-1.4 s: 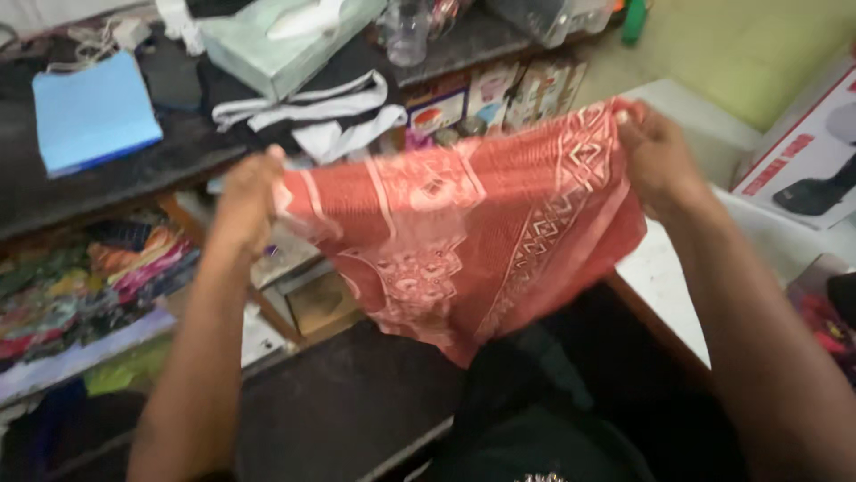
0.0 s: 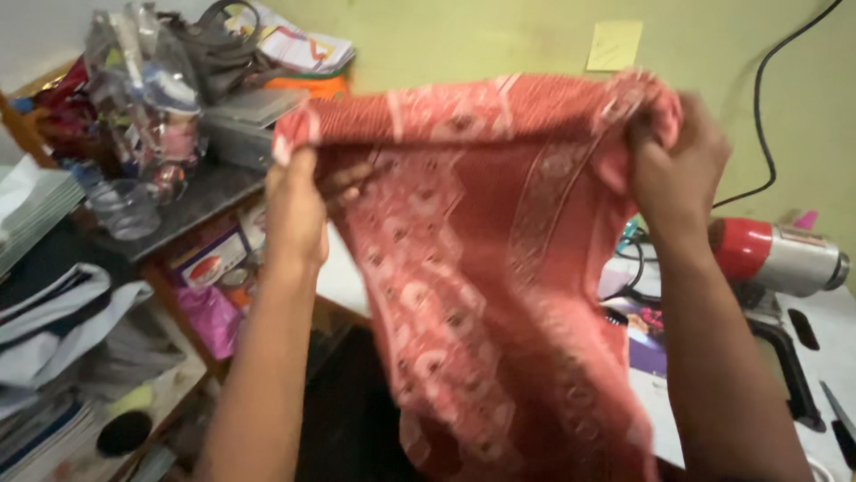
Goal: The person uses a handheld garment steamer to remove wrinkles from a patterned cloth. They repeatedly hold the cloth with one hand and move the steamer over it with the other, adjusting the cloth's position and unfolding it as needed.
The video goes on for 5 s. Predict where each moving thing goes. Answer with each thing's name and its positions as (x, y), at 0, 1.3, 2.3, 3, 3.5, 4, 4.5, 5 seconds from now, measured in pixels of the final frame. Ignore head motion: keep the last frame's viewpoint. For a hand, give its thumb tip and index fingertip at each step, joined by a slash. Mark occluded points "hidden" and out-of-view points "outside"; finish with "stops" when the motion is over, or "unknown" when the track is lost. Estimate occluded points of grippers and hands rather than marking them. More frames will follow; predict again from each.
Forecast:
red patterned cloth: (488, 268) (459, 257) (455, 245) (479, 261) (489, 258) (489, 253) (482, 288) (486, 284)
black handheld garment steamer: hidden (592, 226) (656, 212) (649, 209) (605, 223) (598, 225) (592, 227) (599, 224)
left hand: (306, 141)/(327, 128) (509, 167)/(492, 108) (528, 312)/(504, 269) (542, 241)/(547, 228) (503, 156)/(500, 107) (497, 169)/(490, 105) (469, 165)/(446, 131) (470, 174)/(410, 141)
right hand: (645, 121)/(651, 108) (575, 208)/(652, 162) (631, 199)/(641, 204) (624, 201)/(637, 202) (580, 220)/(591, 209) (577, 216)/(592, 220) (567, 222)/(592, 211) (598, 211)/(590, 204)

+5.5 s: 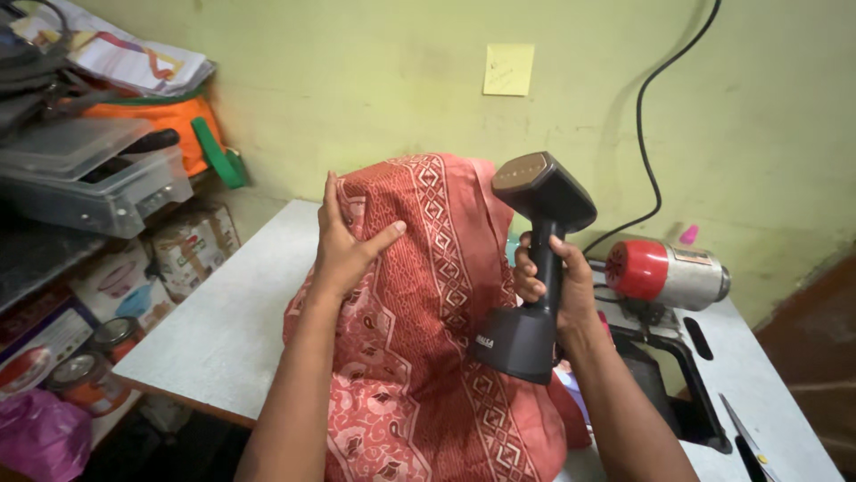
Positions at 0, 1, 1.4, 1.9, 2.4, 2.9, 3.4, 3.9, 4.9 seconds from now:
black handheld garment steamer: (539, 261) (516, 281) (512, 287) (510, 284) (504, 277) (505, 277) (498, 275) (486, 269) (509, 286)
left hand: (402, 227)/(323, 174) (397, 220)/(330, 171) (400, 228)/(337, 169) (401, 252)/(340, 167) (410, 262)/(351, 171) (410, 263)/(349, 173) (409, 261)/(347, 171) (404, 261)/(345, 171) (415, 271)/(357, 174)
right hand: (557, 243)/(529, 243) (485, 266)/(497, 267) (483, 269)/(489, 266) (483, 272)/(489, 269) (478, 267)/(482, 264) (484, 276)/(490, 262) (478, 283)/(486, 255) (488, 279)/(494, 266) (485, 275)/(492, 276)

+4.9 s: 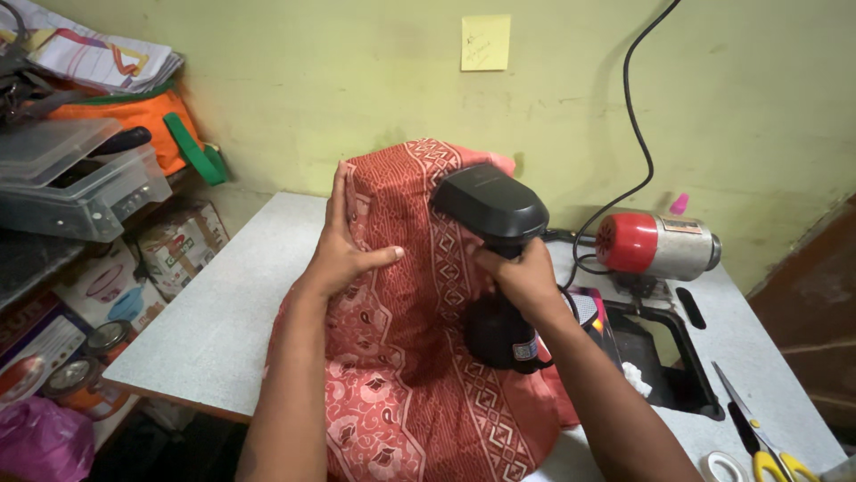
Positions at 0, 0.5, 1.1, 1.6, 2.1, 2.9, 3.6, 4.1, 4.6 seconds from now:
red patterned cloth: (412, 319) (416, 317) (418, 316) (419, 316) (419, 315) (418, 318) (427, 304) (425, 301) (422, 298)
black handheld garment steamer: (499, 264) (501, 273) (483, 240) (485, 228) (506, 264) (462, 223) (463, 229) (466, 235) (475, 251)
left hand: (403, 254)/(337, 159) (389, 237)/(318, 154) (385, 235)/(318, 155) (381, 233)/(313, 158) (376, 225)/(306, 160) (408, 274)/(328, 210) (405, 285)/(353, 218) stops
right hand: (474, 253)/(482, 254) (480, 259)/(478, 249) (462, 236)/(466, 223) (469, 231)/(472, 220) (488, 264)/(490, 248) (436, 223)/(445, 198) (437, 225)/(446, 202) (441, 236)/(450, 213) (458, 247)/(464, 236)

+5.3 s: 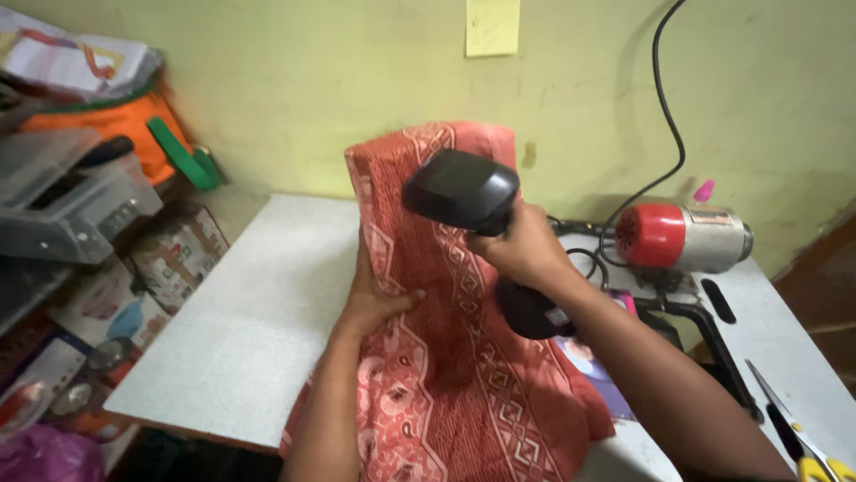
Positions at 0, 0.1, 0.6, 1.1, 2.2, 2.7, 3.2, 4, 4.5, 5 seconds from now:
black handheld garment steamer: (495, 238) (478, 218) (481, 222) (512, 247) (480, 254) (514, 279) (485, 206) (476, 183) (499, 198) (477, 217)
left hand: (422, 296)/(363, 225) (422, 296)/(366, 226) (413, 290)/(367, 229) (413, 288)/(364, 228) (419, 284)/(364, 226) (414, 285)/(362, 230) (391, 278)/(363, 234) stops
right hand: (473, 239)/(484, 215) (460, 224)/(465, 204) (464, 224)/(471, 206) (486, 247)/(495, 230) (451, 246)/(478, 208) (497, 278)/(504, 262) (457, 203)/(469, 180) (456, 189)/(463, 169) (480, 199)/(490, 181) (458, 217)/(466, 197)

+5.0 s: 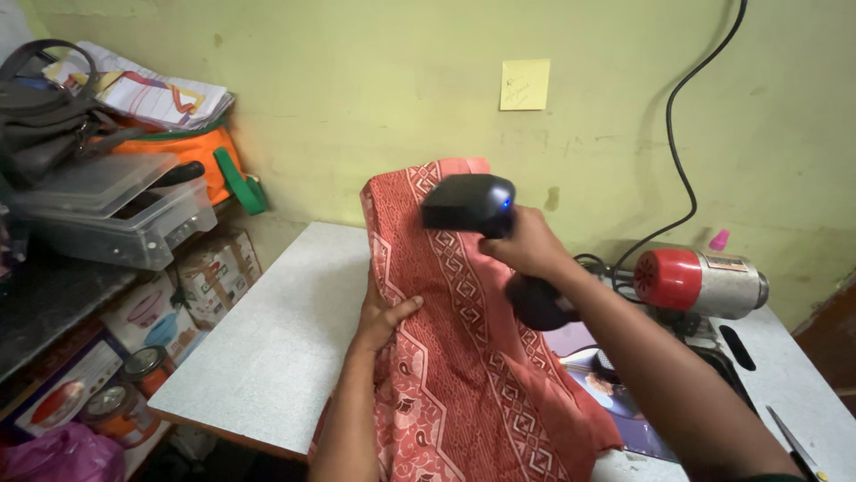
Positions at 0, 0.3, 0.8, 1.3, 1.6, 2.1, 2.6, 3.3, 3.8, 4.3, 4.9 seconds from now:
black handheld garment steamer: (503, 248) (486, 255) (509, 268) (525, 286) (542, 301) (454, 239) (458, 257) (485, 297) (502, 256) (505, 245) (525, 287)
right hand: (485, 246)/(493, 229) (469, 257)/(472, 246) (488, 272)/(499, 261) (514, 294)/(517, 281) (529, 303)/(533, 288) (426, 220)/(441, 206) (425, 238)/(438, 213) (457, 283)/(467, 261) (476, 238)/(488, 228) (481, 225)/(497, 211) (502, 270)/(512, 253)

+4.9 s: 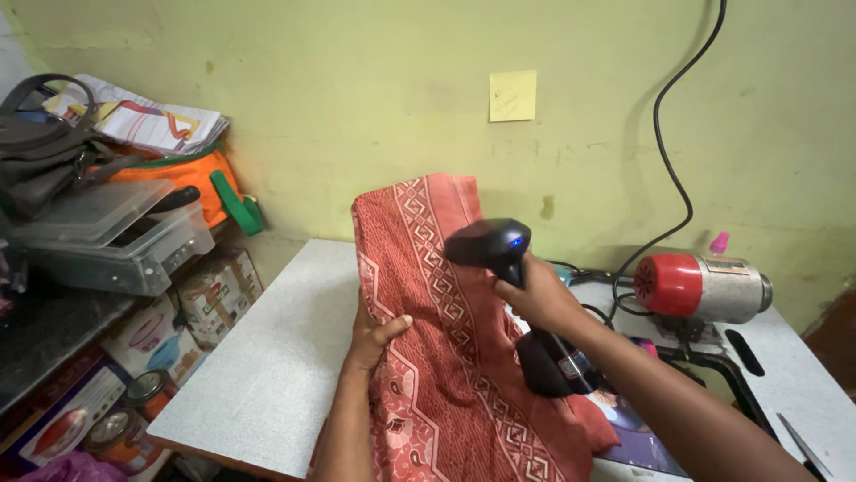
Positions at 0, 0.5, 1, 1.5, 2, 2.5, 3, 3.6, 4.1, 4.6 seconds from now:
black handheld garment steamer: (522, 301) (496, 252) (503, 294) (539, 266) (550, 290) (549, 293) (554, 291) (554, 292) (552, 294) (537, 292)
left hand: (406, 319)/(379, 272) (416, 323)/(377, 272) (412, 327)/(374, 271) (405, 325)/(340, 271) (407, 323)/(335, 271) (407, 323)/(337, 268) (408, 322)/(337, 271) (410, 321)/(340, 270) (408, 323)/(337, 270) (401, 327)/(338, 282)
right hand: (498, 286)/(507, 266) (472, 239)/(483, 227) (477, 283)/(489, 261) (529, 268)/(528, 260) (548, 280)/(544, 272) (534, 300)/(537, 284) (535, 301)/(543, 287) (539, 303)/(545, 288) (536, 304)/(544, 288) (519, 298)/(529, 284)

